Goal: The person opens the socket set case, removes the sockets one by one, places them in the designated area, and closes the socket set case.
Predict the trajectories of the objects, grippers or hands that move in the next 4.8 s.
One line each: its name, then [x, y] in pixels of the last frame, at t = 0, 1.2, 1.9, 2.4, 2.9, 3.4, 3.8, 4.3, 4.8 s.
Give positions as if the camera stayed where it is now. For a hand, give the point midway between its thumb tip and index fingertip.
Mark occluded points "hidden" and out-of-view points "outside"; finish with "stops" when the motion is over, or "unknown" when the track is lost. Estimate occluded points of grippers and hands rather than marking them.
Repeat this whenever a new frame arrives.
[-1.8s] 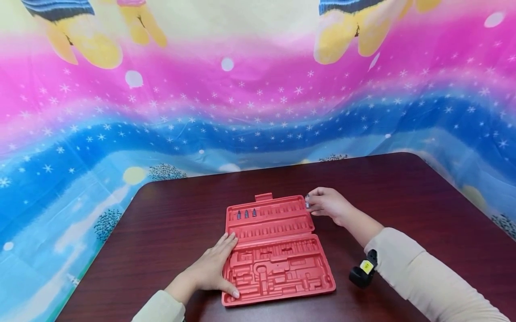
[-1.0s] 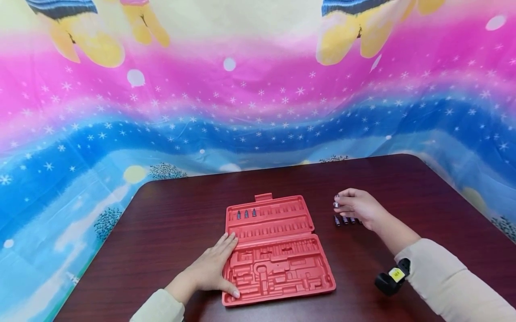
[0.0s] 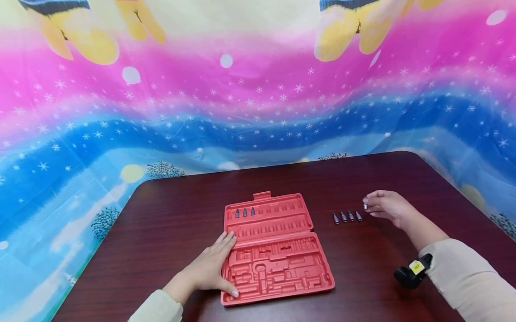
small metal bit socket: [365, 205] [366, 215] stops
right hand: [366, 201] [369, 215] [368, 216] [368, 214] [367, 207] [353, 202] [338, 202] [315, 203] [295, 202]

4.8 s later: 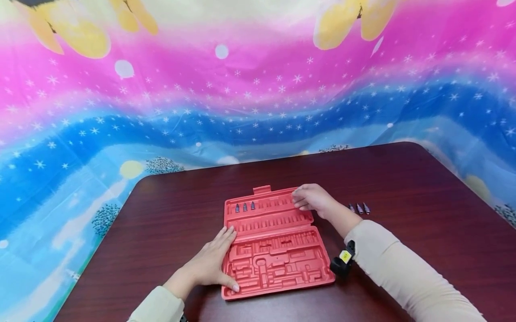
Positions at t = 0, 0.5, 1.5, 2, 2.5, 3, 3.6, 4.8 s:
small metal bit socket: [253, 206] [253, 206] [253, 206] [253, 205] [253, 205] [252, 203] [257, 201] [291, 197]
right hand: [295, 196] [273, 194] [252, 197] [252, 198] [253, 204] [253, 200] [259, 199] [293, 194]

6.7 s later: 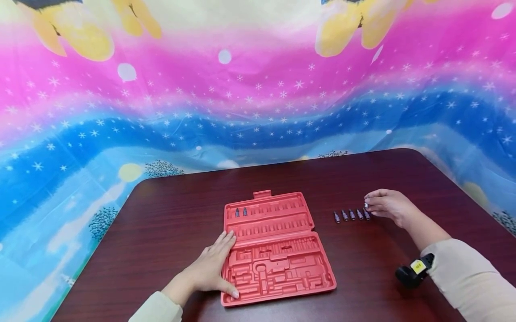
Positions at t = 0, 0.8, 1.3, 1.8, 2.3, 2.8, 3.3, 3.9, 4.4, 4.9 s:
small metal bit socket: [367, 215] [367, 215] [367, 215] [367, 215] [367, 215] [360, 215] [355, 213] stops
small metal bit socket: [366, 204] [375, 214] [375, 214] [374, 214] [370, 214] [365, 216] stops
right hand: [367, 201] [377, 213] [376, 214] [377, 214] [377, 214] [366, 214] [365, 209] [326, 191] [280, 193] [256, 199]

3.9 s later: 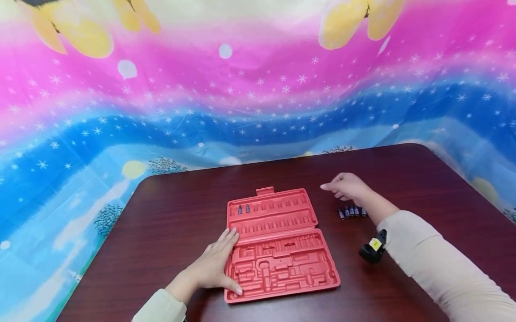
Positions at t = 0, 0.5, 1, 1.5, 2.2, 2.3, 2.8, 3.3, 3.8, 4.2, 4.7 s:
right hand: [329, 188] [283, 190] [259, 196] [249, 200] [246, 201] [246, 201] [248, 201] [246, 205] [248, 206] [246, 200] [254, 201]

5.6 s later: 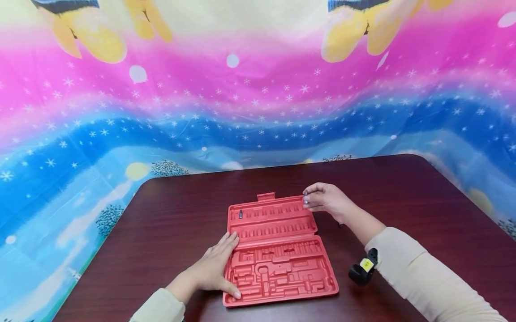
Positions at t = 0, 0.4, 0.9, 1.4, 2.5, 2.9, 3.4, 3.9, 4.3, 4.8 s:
small metal bit socket: [306, 200] [332, 201] [366, 206] [378, 216] stops
right hand: [308, 196] [334, 197] [368, 203] [380, 217] [379, 220] [379, 219] [376, 211] [349, 205] [315, 203] [287, 205]

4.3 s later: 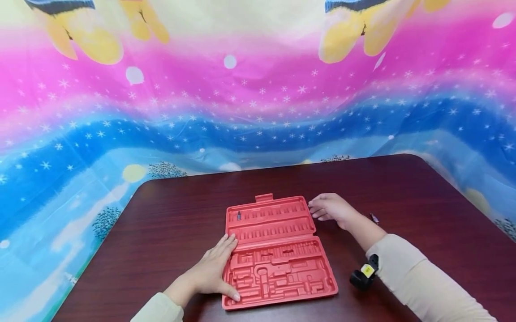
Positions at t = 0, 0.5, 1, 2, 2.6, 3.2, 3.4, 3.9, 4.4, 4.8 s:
small metal bit socket: [239, 216] [239, 216] [239, 216] [239, 216] [238, 216] [238, 213] [237, 212] [241, 209] [259, 206] [281, 204]
right hand: [314, 204] [286, 206] [259, 208] [238, 210] [238, 213] [238, 212] [238, 209] [243, 205] [260, 203] [283, 200]

